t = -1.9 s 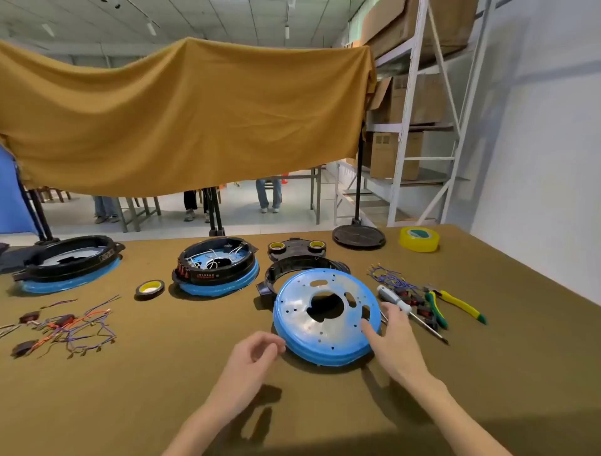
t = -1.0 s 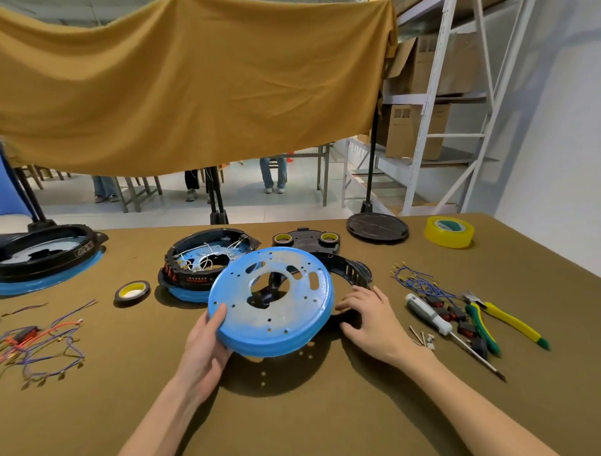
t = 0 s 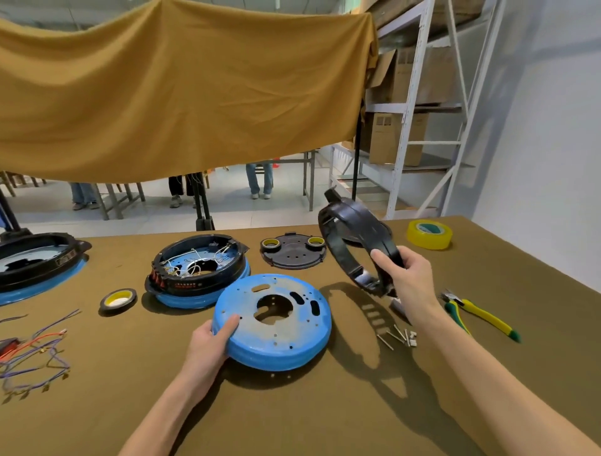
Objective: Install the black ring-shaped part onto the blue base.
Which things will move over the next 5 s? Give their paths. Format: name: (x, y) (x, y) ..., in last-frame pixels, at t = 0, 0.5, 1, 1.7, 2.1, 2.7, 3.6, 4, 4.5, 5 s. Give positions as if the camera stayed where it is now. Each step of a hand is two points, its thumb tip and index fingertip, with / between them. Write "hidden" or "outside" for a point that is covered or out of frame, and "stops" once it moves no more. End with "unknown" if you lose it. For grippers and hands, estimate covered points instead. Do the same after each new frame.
blue round base: (273, 320) (295, 315) (300, 317) (300, 317) (300, 317) (300, 317) (300, 317) (300, 317) (306, 322) (305, 340)
black ring-shaped part: (357, 244) (356, 245) (324, 233) (287, 302) (292, 303) (287, 275) (300, 299) (293, 301) (302, 311) (303, 331)
left hand: (238, 316)/(241, 316) (257, 310)/(243, 302) (253, 316)/(244, 304) (249, 307)/(243, 293) (238, 307)/(245, 302) (229, 289)/(236, 280) (235, 311)/(244, 291) (242, 306)/(243, 302) (254, 314)/(257, 315) (248, 307)/(258, 304)
right hand: (373, 253)/(374, 261) (384, 246)/(377, 247) (347, 251)/(349, 254) (324, 299)/(325, 291) (343, 303)/(358, 282) (353, 268)/(357, 250) (363, 284)/(352, 276) (342, 280)/(342, 274) (340, 276)/(335, 276) (334, 284)/(327, 285)

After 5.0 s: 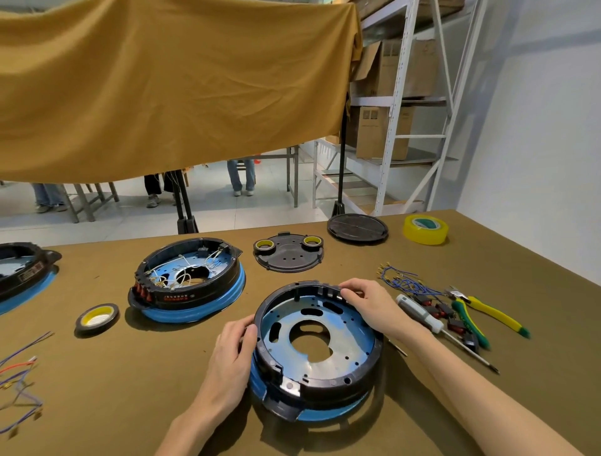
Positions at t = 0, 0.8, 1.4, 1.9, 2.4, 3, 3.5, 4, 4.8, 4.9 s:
blue round base: (313, 350) (314, 366) (314, 371) (316, 374) (316, 370) (320, 376) (317, 391) (323, 372) (328, 357) (328, 357)
black ring-shaped part: (317, 345) (316, 344) (306, 351) (317, 360) (315, 356) (328, 357) (327, 375) (324, 349) (330, 354) (329, 354)
left hand: (252, 320)/(261, 314) (251, 322)/(262, 315) (248, 320)/(249, 328) (252, 322)/(266, 321) (246, 325)/(265, 329) (257, 323)/(271, 344) (262, 327)/(271, 359) (253, 354)/(266, 334) (265, 336)/(270, 324) (266, 334)/(271, 322)
right hand: (341, 288)/(333, 289) (348, 297)/(371, 312) (335, 300)/(336, 299) (341, 304)/(340, 313) (344, 316)/(343, 306) (367, 313)/(364, 310) (342, 337)/(366, 314) (342, 292)/(354, 293) (359, 310)/(370, 315) (357, 308)/(371, 312)

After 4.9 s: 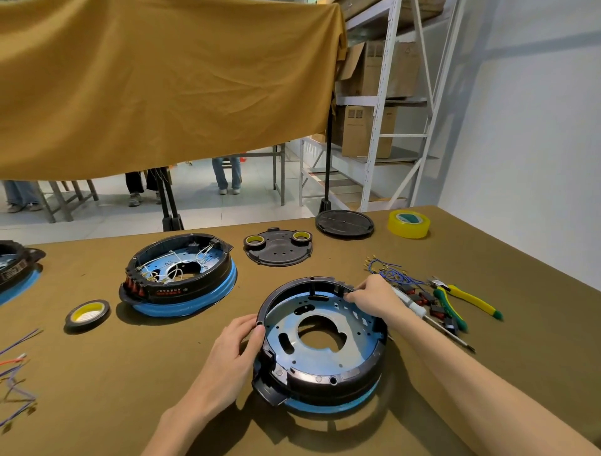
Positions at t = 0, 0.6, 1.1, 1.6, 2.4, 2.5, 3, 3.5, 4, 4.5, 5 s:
black ring-shaped part: (321, 340) (319, 333) (319, 332) (318, 333) stops
left hand: (261, 322)/(265, 312) (260, 321)/(265, 311) (264, 320)/(267, 312) (263, 325)/(261, 305) (266, 321)/(256, 298) (266, 323)/(251, 292) (267, 319)/(260, 297) (264, 323)/(263, 298) (273, 325)/(267, 294) (278, 332)/(275, 302) (287, 339)/(273, 304)
right hand: (346, 298)/(360, 301) (337, 291)/(344, 298) (336, 289)/(349, 287) (357, 299)/(342, 292) (339, 291)/(334, 282) (335, 286)/(343, 277) (352, 289)/(349, 304) (350, 281)/(358, 305) (337, 276)/(330, 283) (350, 284)/(367, 307) (341, 283)/(343, 296)

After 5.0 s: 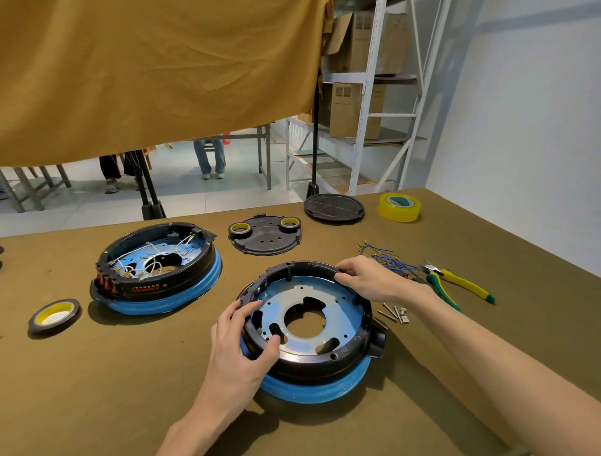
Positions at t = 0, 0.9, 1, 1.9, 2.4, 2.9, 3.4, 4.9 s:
left hand: (278, 335)/(262, 299) (278, 333)/(262, 298) (279, 332)/(262, 298) (358, 314)/(350, 282) (366, 325)/(358, 287) (367, 324)/(357, 288) (372, 326)/(345, 282) (334, 371)/(321, 315)
right hand: (333, 272)/(335, 285) (336, 273)/(331, 281) (336, 273)/(331, 281) (345, 273)/(340, 288) (394, 279)/(388, 288) (402, 314)/(396, 309) (378, 278)/(372, 274) (353, 278)/(353, 280)

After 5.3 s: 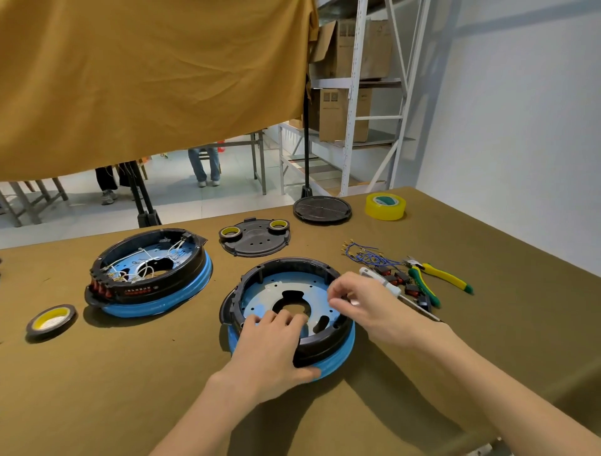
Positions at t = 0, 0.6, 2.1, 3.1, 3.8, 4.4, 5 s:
blue round base: (290, 322) (291, 323) (289, 328) (290, 329) (289, 327) (281, 326) (268, 320)
black ring-shaped part: (287, 311) (290, 312) (289, 318) (291, 319) (290, 318) (280, 316) (264, 310)
left hand: (323, 359)/(308, 309) (322, 363)/(305, 320) (325, 317)/(322, 328) (325, 323)/(322, 314) (342, 355)/(333, 316) (330, 364)/(331, 314) (307, 361)/(314, 304)
right hand: (330, 298)/(327, 300) (333, 320)/(328, 320) (328, 273)/(331, 288) (330, 274)/(336, 290) (327, 280)/(337, 290) (324, 282)/(331, 291) (313, 284)/(320, 301)

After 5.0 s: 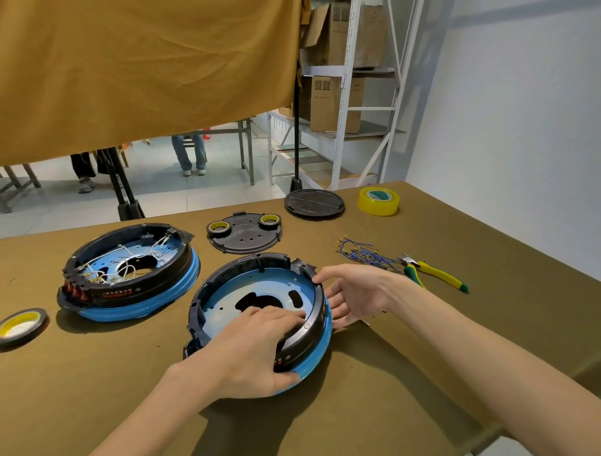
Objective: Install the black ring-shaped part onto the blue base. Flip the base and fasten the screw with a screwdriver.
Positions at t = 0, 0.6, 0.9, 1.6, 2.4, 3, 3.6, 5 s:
blue round base: (262, 324) (255, 316) (243, 313) (238, 278) (292, 308) (289, 310) (281, 306) (308, 320)
black ring-shaped part: (257, 314) (247, 298) (237, 289) (246, 223) (311, 389) (297, 374) (292, 369) (309, 387)
left hand: (305, 370)/(311, 307) (316, 328)/(300, 269) (281, 328)/(277, 274) (237, 256)/(228, 219) (235, 280)/(243, 288) (233, 294)/(237, 303) (226, 294)/(229, 304) (225, 285)/(244, 318)
right hand: (309, 286)/(315, 302) (294, 281)/(303, 300) (297, 264)/(297, 299) (290, 233)/(276, 257) (319, 275)/(322, 280) (353, 262)/(353, 279) (362, 292)/(363, 294) (246, 289)/(237, 289)

